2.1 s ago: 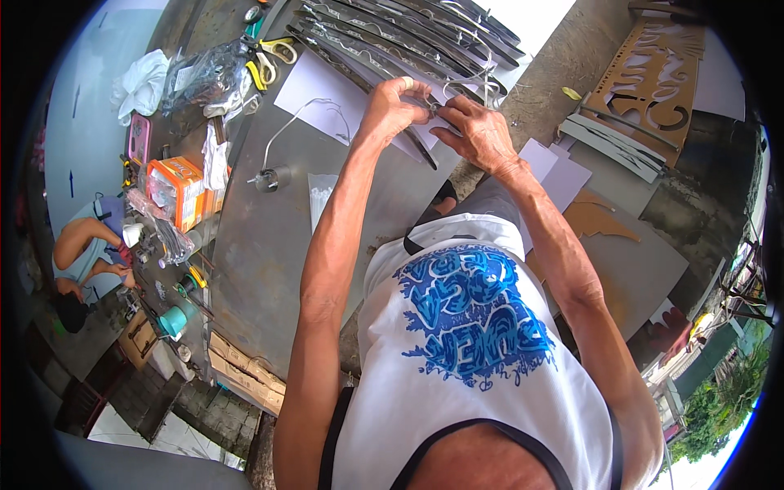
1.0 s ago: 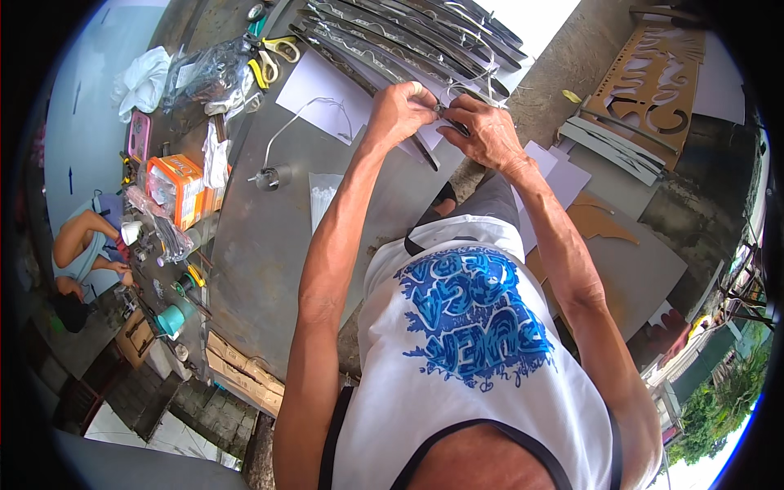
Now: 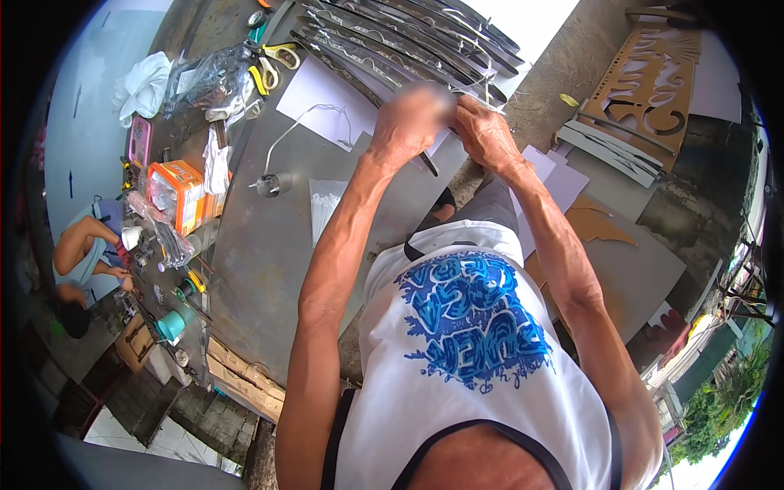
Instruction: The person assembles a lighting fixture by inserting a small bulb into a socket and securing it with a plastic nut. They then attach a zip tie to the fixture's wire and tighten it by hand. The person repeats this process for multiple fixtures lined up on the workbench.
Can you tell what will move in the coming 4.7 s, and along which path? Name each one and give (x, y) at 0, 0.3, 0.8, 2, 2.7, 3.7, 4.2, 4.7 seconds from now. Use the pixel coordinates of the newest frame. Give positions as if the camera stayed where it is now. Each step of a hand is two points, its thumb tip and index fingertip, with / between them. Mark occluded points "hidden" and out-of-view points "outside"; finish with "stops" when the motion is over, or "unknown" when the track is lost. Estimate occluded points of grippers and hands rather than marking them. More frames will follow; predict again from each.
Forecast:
white zip tie: (450, 100) (454, 99) (459, 99) (456, 100) (455, 99) (475, 111) (485, 117) (466, 103)

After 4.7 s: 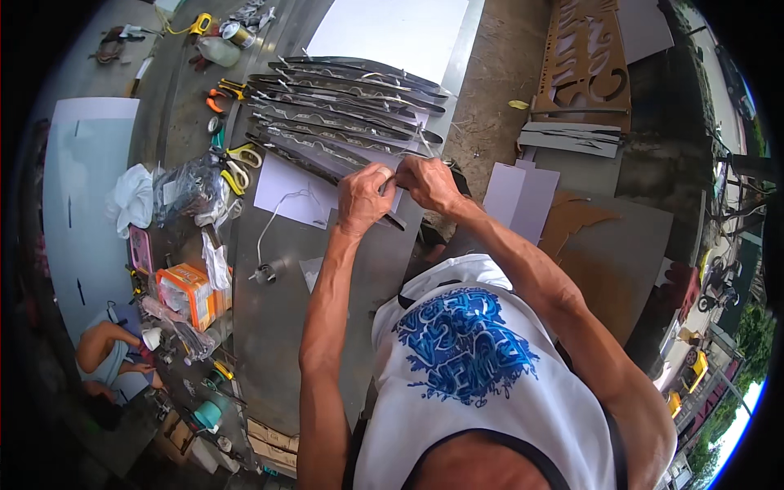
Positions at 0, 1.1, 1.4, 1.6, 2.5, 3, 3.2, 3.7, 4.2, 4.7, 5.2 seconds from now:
white zip tie: (413, 154) (402, 166) (393, 173) (395, 165) (403, 155) (393, 155) (399, 155) (400, 162) stops
left hand: (394, 178)/(393, 174) (397, 183)/(384, 171) (390, 161)/(376, 163) (387, 167)/(377, 167) (380, 172)/(375, 166) (381, 172)/(379, 161) (383, 173)/(382, 163) (387, 179)/(387, 169) stops
right hand: (403, 177)/(404, 172) (413, 180)/(408, 175) (411, 178)/(409, 174) (411, 178)/(409, 174) (416, 193)/(412, 183) (419, 189)/(414, 178) (424, 181)/(418, 174) (420, 180)/(417, 176) (421, 187)/(414, 183) (433, 194)/(422, 187) (414, 184)/(410, 179)

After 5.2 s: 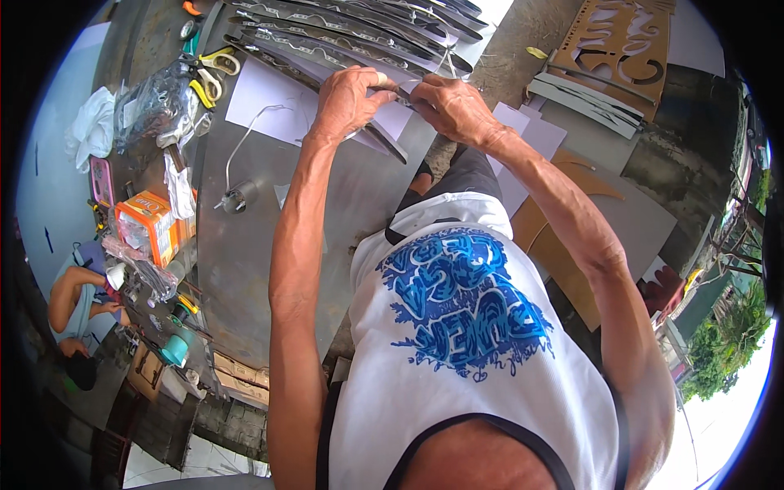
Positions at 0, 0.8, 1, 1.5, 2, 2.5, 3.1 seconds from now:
right hand: (420, 105)/(416, 99) (417, 96)/(397, 87) (419, 94)/(401, 88) (418, 92)/(412, 84) (414, 94)/(412, 87) stops

